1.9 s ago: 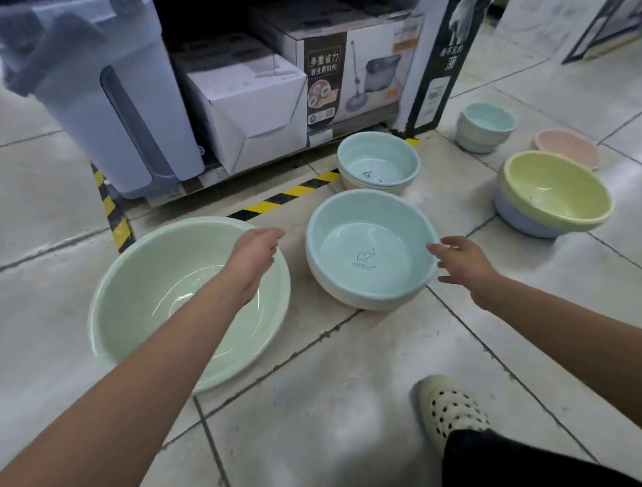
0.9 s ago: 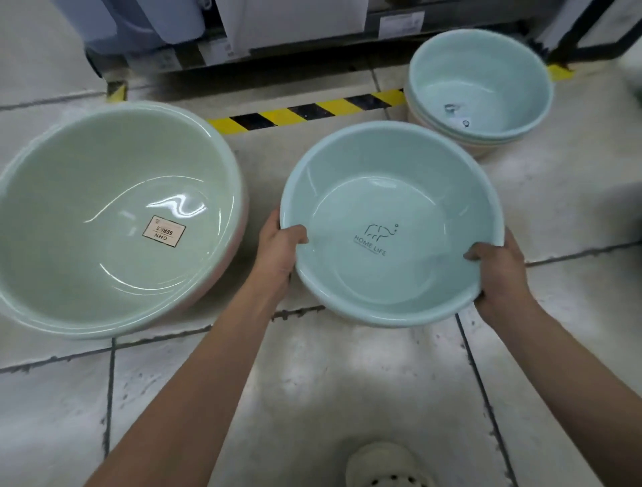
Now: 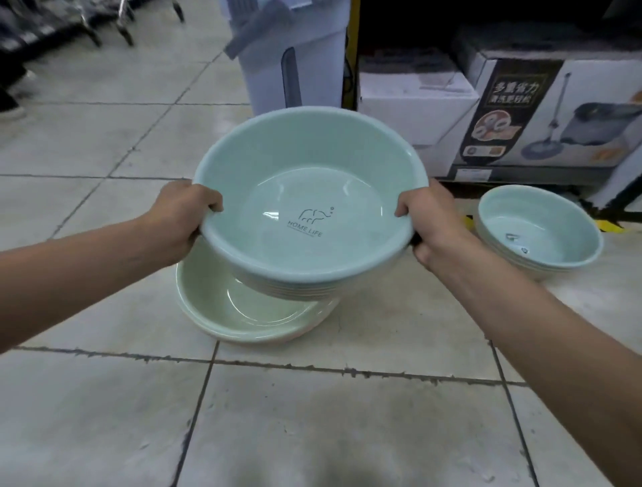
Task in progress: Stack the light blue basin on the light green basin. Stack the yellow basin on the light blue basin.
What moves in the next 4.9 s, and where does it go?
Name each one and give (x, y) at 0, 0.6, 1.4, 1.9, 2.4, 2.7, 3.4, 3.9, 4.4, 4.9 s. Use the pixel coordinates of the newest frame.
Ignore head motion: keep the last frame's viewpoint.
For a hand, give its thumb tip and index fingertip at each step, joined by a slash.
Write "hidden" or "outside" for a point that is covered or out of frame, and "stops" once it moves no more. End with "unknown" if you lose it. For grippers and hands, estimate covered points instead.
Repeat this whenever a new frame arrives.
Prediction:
light blue basin with elephant print: (311, 201) (257, 256) (258, 256) (260, 258) (356, 231) stops
yellow basin with panda sticker: outside outside outside outside outside outside outside outside outside (345, 174)
left hand: (220, 211)/(221, 201) (186, 275)/(187, 261) (184, 275)/(187, 249) (180, 271)/(180, 251) (249, 242)/(261, 225) (385, 227)/(396, 219) outside outside (614, 230)/(632, 213) (273, 204)/(268, 189)
right hand: (399, 215)/(391, 183) (318, 260)/(313, 233) (316, 253)/(308, 226) (315, 247)/(316, 228) (357, 259)/(366, 246) (506, 274)/(509, 269) outside outside outside (423, 200)/(431, 177)

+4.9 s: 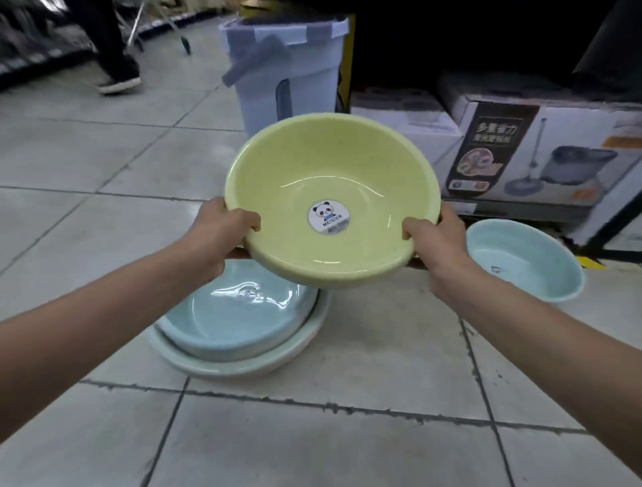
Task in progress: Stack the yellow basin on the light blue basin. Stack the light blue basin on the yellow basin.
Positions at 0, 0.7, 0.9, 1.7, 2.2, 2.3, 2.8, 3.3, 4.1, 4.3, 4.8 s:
yellow basin with panda sticker: (332, 199) (251, 272) (252, 273) (231, 279) stops
medium light blue basin with label: (522, 259) (522, 259) (522, 259) (522, 259) (522, 259) (522, 262) (489, 232) (326, 164) (234, 256) (227, 258) (232, 257)
left hand: (257, 225)/(253, 210) (160, 290)/(160, 281) (160, 290)/(159, 279) (356, 196)/(349, 189) (493, 241)/(475, 249) (497, 255)/(472, 257) (447, 237)/(437, 234) (245, 200)/(256, 194) (175, 287)/(151, 272) (173, 295)/(153, 269) (190, 280)/(153, 252)
right hand: (408, 228)/(416, 205) (291, 291)/(306, 268) (292, 293)/(310, 272) (520, 243)/(525, 240) (582, 271)/(596, 275) (568, 278)/(578, 282) (532, 258)/(528, 238) (381, 192)/(363, 172) (299, 259)/(290, 233) (293, 258)/(286, 231) (297, 251)/(305, 226)

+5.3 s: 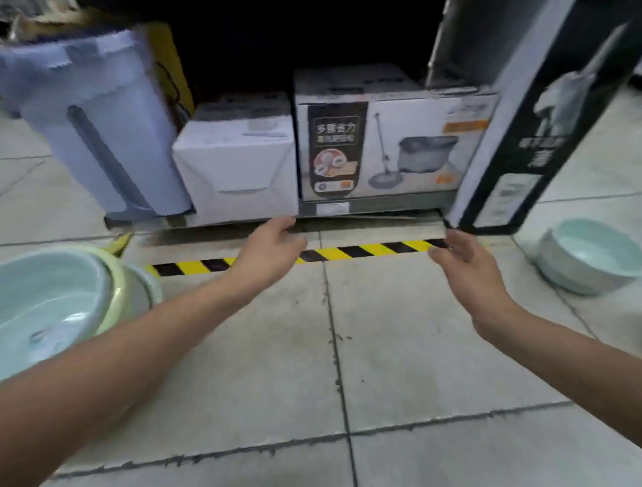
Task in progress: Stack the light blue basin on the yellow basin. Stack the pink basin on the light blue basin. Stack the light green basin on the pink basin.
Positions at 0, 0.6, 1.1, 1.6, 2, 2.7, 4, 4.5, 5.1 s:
pink basin: hidden outside outside (614, 336) (531, 323) (529, 332) (529, 332) (515, 365) (404, 316)
small mint green basin: (589, 255) (589, 255) (589, 255) (589, 255) (589, 255) (589, 253) (560, 307) (552, 310) (419, 245)
left hand: (304, 238)/(296, 219) outside/(617, 296) outside (576, 331)/(578, 323) (493, 320)/(500, 311) (583, 248)/(557, 246) (525, 297)/(520, 294) (521, 309)/(522, 288) (375, 255)/(372, 233)
right hand: (429, 247)/(441, 232) outside outside outside (583, 357)/(588, 343) (610, 269)/(609, 281) (596, 343)/(603, 324) (592, 342)/(617, 328) (466, 273)/(465, 241)

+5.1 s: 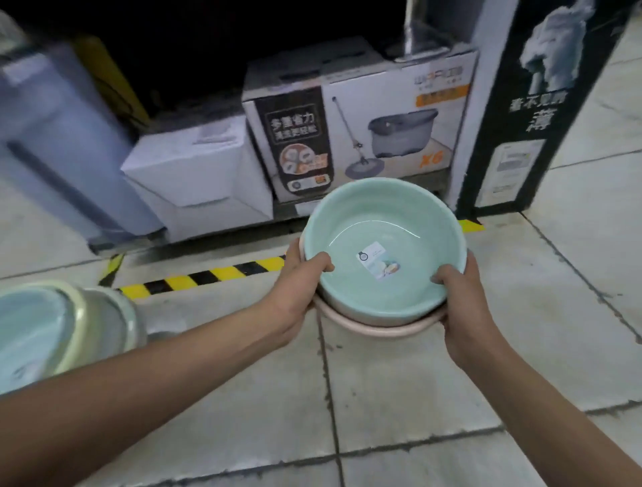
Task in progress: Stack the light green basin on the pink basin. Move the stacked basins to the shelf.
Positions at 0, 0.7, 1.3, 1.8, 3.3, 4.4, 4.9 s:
pink basin: (379, 329) outside outside outside hidden hidden hidden
small mint green basin: (384, 249) outside outside outside hidden hidden hidden
left hand: (329, 267)/(328, 241) outside outside outside unknown
right hand: (435, 281)/(438, 239) outside outside outside/(26, 304) unknown

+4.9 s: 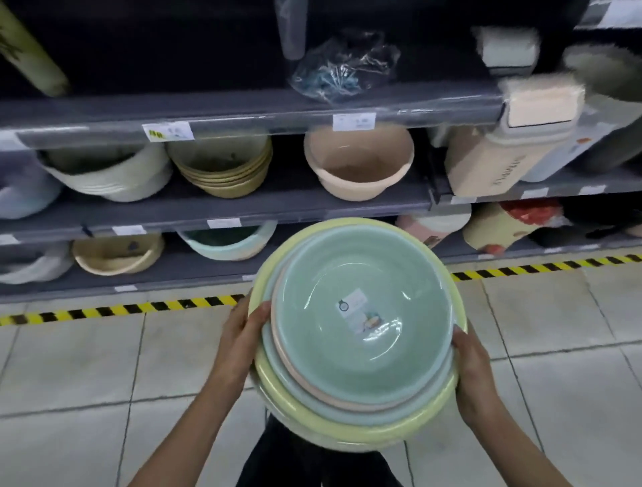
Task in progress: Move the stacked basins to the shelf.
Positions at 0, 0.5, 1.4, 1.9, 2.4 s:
large light green basin: (346, 447) (359, 345) (352, 284) (349, 267) (346, 252)
yellow basin with panda sticker: (353, 434) (362, 336) (351, 276) (348, 260) (345, 244)
medium light blue basin with label: (355, 418) (361, 326) (351, 270) (347, 254) (344, 239)
pink basin: (355, 407) (359, 322) (351, 265) (347, 249) (344, 234)
small mint green basin: (365, 312) (351, 271) (344, 234) (343, 229) (342, 223)
left hand: (272, 300)/(275, 284) (300, 268)/(298, 263) (315, 240)/(316, 242) unknown
right hand: (446, 323)/(436, 308) (396, 270)/(391, 263) (371, 236)/(368, 238) unknown

